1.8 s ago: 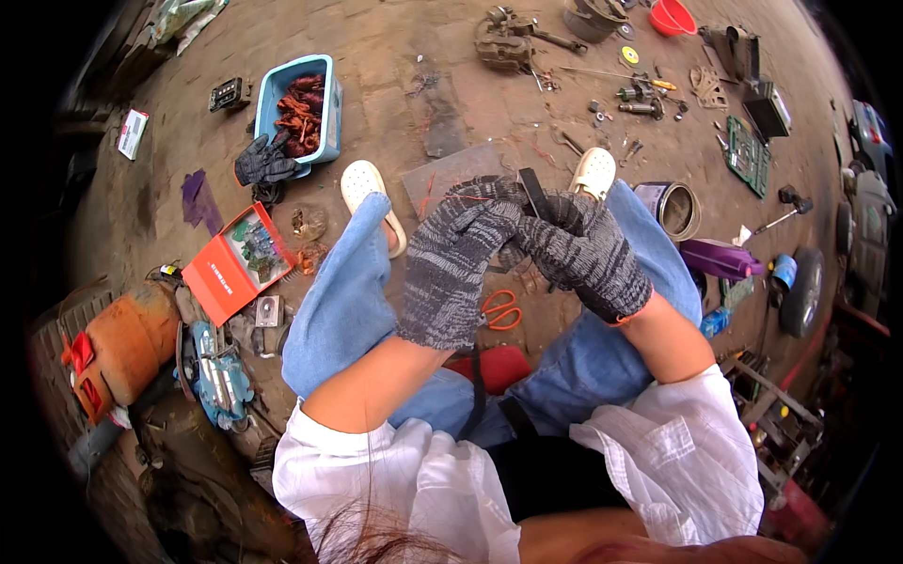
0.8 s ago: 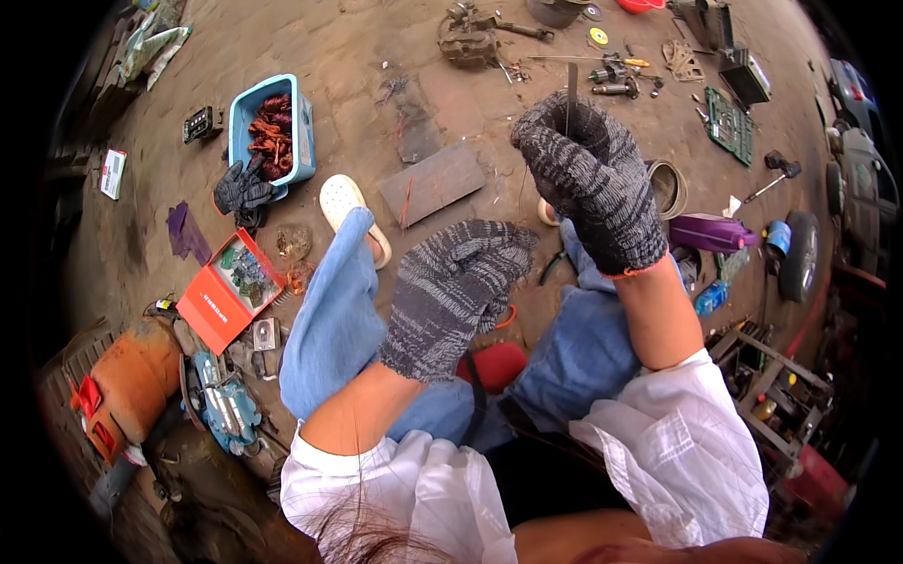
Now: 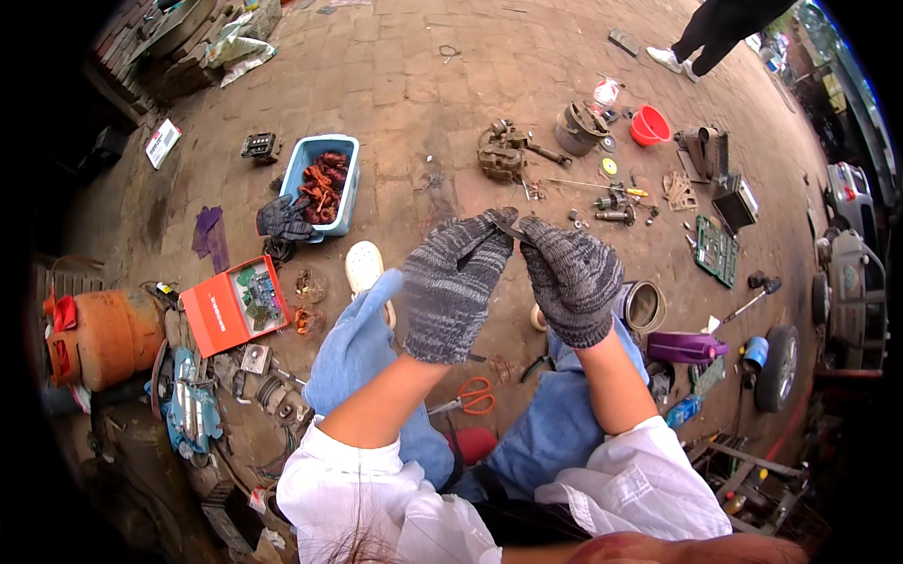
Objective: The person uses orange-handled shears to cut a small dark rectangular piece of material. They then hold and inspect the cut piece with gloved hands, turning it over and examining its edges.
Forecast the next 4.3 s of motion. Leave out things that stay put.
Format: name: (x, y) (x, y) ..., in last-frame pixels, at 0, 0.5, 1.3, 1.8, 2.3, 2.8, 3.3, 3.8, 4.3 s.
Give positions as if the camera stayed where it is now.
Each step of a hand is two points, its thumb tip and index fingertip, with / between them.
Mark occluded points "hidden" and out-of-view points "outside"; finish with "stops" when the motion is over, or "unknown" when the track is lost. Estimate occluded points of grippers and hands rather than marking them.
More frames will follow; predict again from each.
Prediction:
dark flat rectangular blade: (512, 231) (523, 218) (509, 213) (509, 239) (533, 207) (612, 183) (654, 189) (657, 208) hidden
thin copper wire: (505, 226) (522, 187) (526, 198) (530, 214) (546, 196) (571, 211) (584, 230) (598, 252) (590, 250)
left hand: (501, 249)/(501, 227) (508, 235)/(511, 210) (498, 239)/(505, 213) (515, 258)/(526, 208) (518, 241)/(535, 204) (549, 270)/(550, 230) (532, 242)/(551, 219) (559, 266)/(578, 263) (550, 267)/(567, 264)
right hand: (530, 251)/(525, 225) (549, 247)/(549, 212) (528, 234)/(525, 212) (540, 247)/(538, 229) (557, 228)/(556, 206) (581, 204)/(578, 199) (629, 227)/(631, 221) (614, 233)/(612, 230) (610, 224)/(608, 219)

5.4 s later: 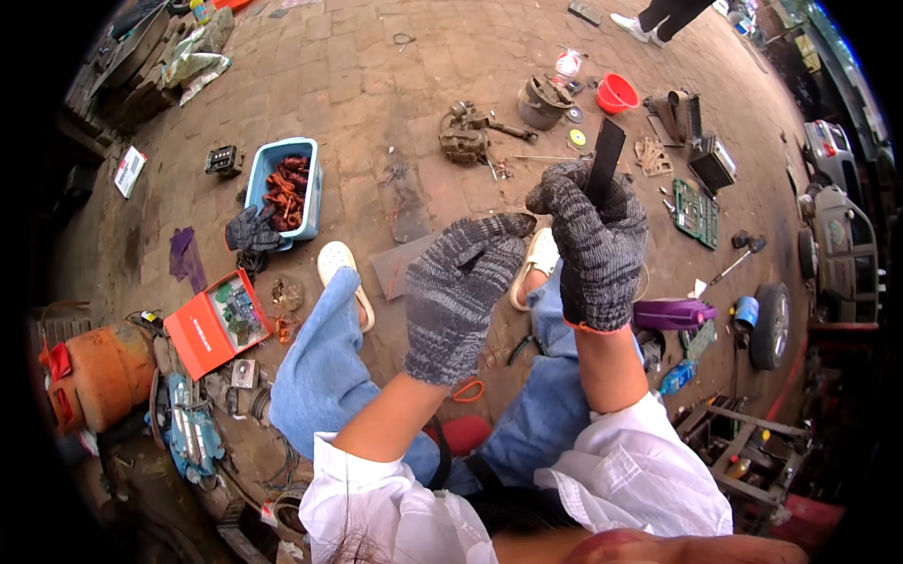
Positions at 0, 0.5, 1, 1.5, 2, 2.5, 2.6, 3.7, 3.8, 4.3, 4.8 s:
dark flat rectangular blade: (605, 161) (489, 227) (545, 158) (481, 227) (543, 162) (486, 227) (485, 227) (585, 181) (585, 183) (515, 228) (471, 231)
thin copper wire: (538, 211) (492, 210) (521, 225) (496, 209) (522, 217) (500, 205) (500, 206) (505, 199) (508, 201) (509, 207) (492, 217)
left hand: (510, 259)/(512, 232) (472, 239)/(482, 221) (490, 256)/(492, 233) (474, 251)/(486, 230) (481, 250)/(497, 226) (482, 257)/(492, 235) (479, 254)/(488, 233) (511, 261)/(506, 222) (510, 265)/(508, 227) (485, 266)/(493, 241) (472, 271)/(484, 240)
right hand: (557, 189)/(551, 181) (518, 240)/(515, 223) (554, 196)/(557, 182) (511, 235)/(499, 207) (545, 196)/(549, 182) (509, 238)/(505, 218) (509, 238)/(505, 217) (540, 198)/(544, 186) (543, 197)/(547, 186) (533, 225)/(532, 209) (515, 244)/(493, 219)

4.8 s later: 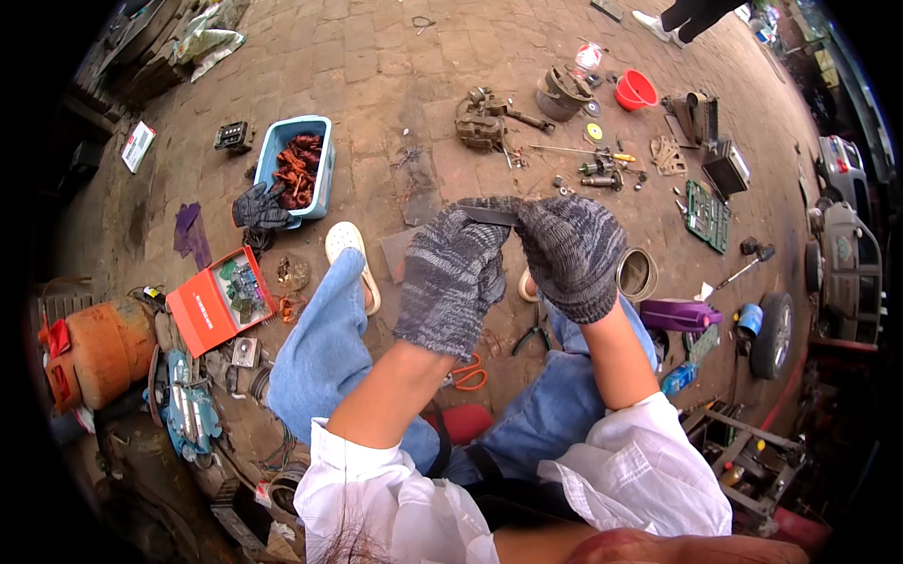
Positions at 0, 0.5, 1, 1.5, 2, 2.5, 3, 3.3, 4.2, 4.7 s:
dark flat rectangular blade: (491, 217) (488, 214) (486, 211) (493, 202) (501, 193) (495, 206) (578, 162) (584, 141) (630, 174) (618, 182)
thin copper wire: (514, 204) (513, 206) (511, 201) (514, 201) (512, 197) (514, 191) (548, 207) stops
left hand: (489, 258)/(503, 227) (484, 255)/(495, 225) (486, 256)/(501, 224) (486, 248)/(497, 222) (495, 243)/(499, 221) (494, 240)/(500, 217) (527, 264)/(538, 238) (536, 271)/(548, 245) (524, 244)/(523, 210) (516, 230)/(516, 205)
right hand: (535, 233)/(515, 206) (556, 201)/(558, 188) (528, 229)/(508, 203) (559, 199)/(564, 188) (536, 216)/(527, 188) (522, 221)/(515, 203) (554, 180)/(546, 162) (571, 182)/(553, 164) (581, 183)/(588, 170) (567, 187)/(579, 166)

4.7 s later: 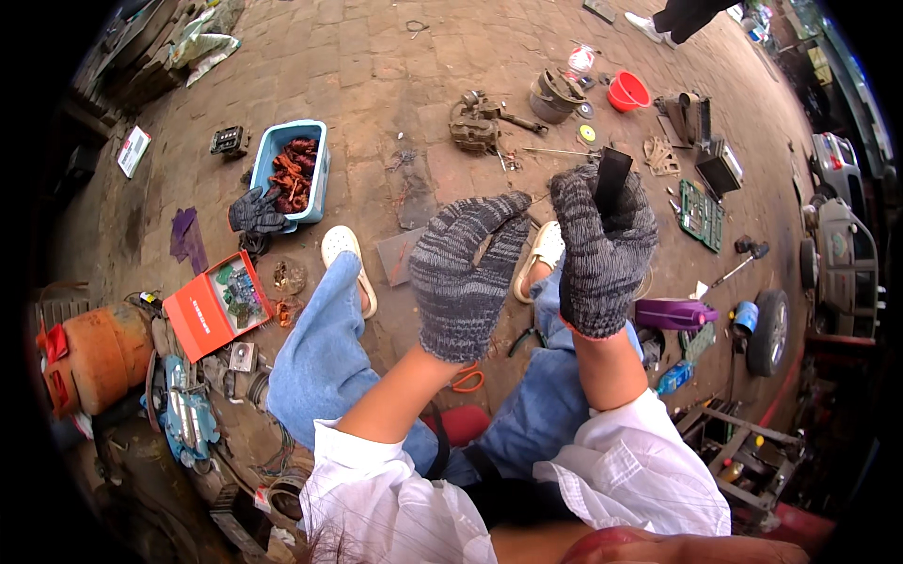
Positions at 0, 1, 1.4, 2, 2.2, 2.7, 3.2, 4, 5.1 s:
dark flat rectangular blade: (611, 180) (609, 153) (584, 130) (501, 216) (545, 182) (495, 209) (497, 222) (528, 219) (556, 176)
thin copper wire: (538, 202) (554, 222) (544, 220) (524, 211) (530, 215) (515, 209) (519, 209) (506, 282) hidden
left hand: (512, 230)/(511, 204) (522, 260)/(535, 245) (517, 259)/(528, 233) (490, 256)/(506, 229) (490, 261)/(507, 230) (484, 249)/(497, 223) (490, 259)/(499, 228) (495, 258)/(503, 231) (509, 259)/(513, 230)
right hand: (561, 186)/(573, 166) (566, 171)/(572, 153) (564, 169)/(577, 149) (537, 233)/(536, 215) (553, 216)/(557, 202) (529, 230)/(528, 217) (525, 239)/(522, 225) (546, 223)/(548, 210) (558, 197)/(570, 184)

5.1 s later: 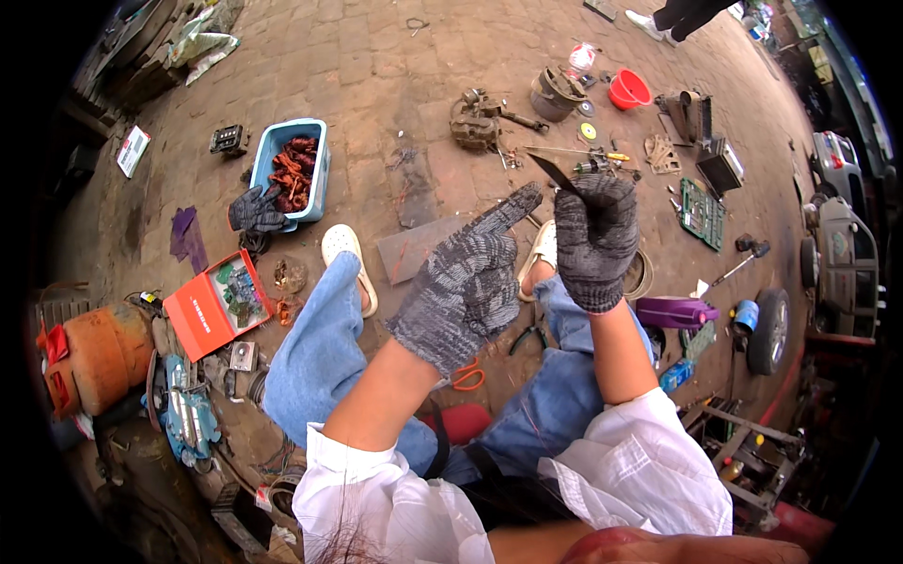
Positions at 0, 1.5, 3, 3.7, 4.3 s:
dark flat rectangular blade: (557, 175) (616, 181) (500, 222) (507, 199) (498, 198)
thin copper wire: hidden hidden (508, 276) (493, 333) (486, 326)
left hand: (511, 259)/(514, 230) (530, 255)/(530, 222) (490, 255)/(502, 232) (480, 257)/(497, 227) (480, 245)/(490, 228)
right hand: (560, 197)/(572, 184) (573, 189)/(586, 184) (534, 238)/(535, 222) (518, 222)/(530, 219) (510, 222)/(521, 218)

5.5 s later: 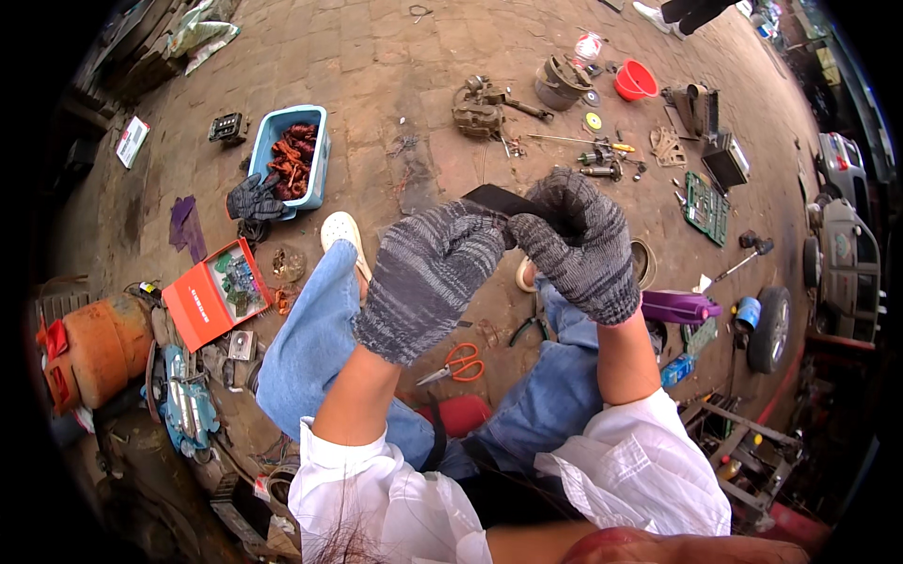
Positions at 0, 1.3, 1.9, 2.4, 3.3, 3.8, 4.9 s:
dark flat rectangular blade: (505, 203) (505, 180) (508, 181) (503, 180) (502, 183) (516, 174) (503, 186)
thin copper wire: (505, 233) (484, 333) stops
left hand: (490, 247)/(494, 239) (478, 243)/(498, 214) (487, 239)/(499, 216) (482, 237)/(491, 217) (483, 236)/(490, 216) (489, 244)/(498, 217) (483, 243)/(488, 218)
right hand: (519, 226)/(524, 215) (525, 200)/(518, 202) (519, 202)/(512, 209) (517, 203)/(508, 213) (516, 203)/(506, 213) (528, 200)/(514, 208) (512, 206)/(506, 214)

